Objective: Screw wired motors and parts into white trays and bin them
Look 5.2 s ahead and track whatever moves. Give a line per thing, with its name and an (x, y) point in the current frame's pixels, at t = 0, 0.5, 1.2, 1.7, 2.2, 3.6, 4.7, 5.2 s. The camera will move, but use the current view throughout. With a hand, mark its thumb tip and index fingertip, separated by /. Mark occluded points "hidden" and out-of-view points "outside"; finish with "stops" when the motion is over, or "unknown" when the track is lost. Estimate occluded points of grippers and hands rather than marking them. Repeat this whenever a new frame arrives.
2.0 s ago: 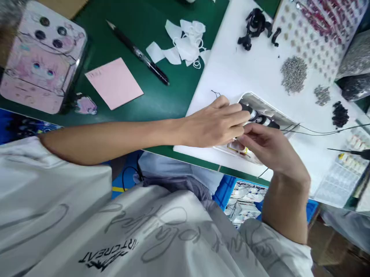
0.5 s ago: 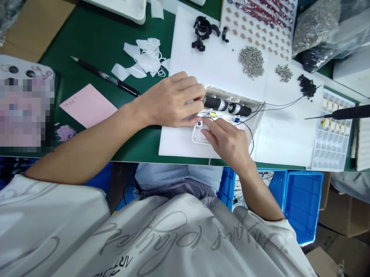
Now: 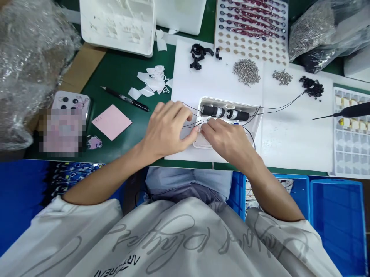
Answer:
white tray with wired motors: (228, 125) (230, 125) (229, 127) (232, 129) (228, 128) (228, 133) stops
black plastic motor clamp: hidden hidden hidden hidden hidden hidden (245, 109) (220, 122)
left hand: (194, 126)/(190, 123) (198, 129)/(190, 132) (203, 132)/(199, 119) (206, 132)/(200, 121) (202, 129)/(199, 116) (196, 68)/(194, 67) (243, 111)/(240, 113) (230, 110)/(223, 113)
right hand: (209, 130)/(210, 135) (212, 125)/(206, 129) (268, 146)/(264, 142) (254, 137)/(248, 129) (252, 140)/(246, 132) (270, 137)/(260, 134) (251, 112)/(243, 111) (221, 125)/(223, 125)

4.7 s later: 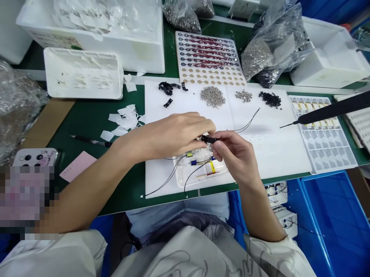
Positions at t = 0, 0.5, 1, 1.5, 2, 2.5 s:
black plastic motor clamp: (209, 139) (192, 152) (198, 145) (195, 147) (189, 145) (189, 144)
left hand: (207, 142)/(205, 143) (197, 141)/(193, 143) (186, 157)/(188, 139) (193, 147)/(192, 147) (187, 150)/(188, 140) (188, 147)/(182, 143)
right hand: (214, 143)/(209, 139) (193, 156)/(197, 152) (201, 143)/(205, 144) (194, 154)/(197, 151) (190, 150)/(191, 156) (192, 149)/(197, 157)

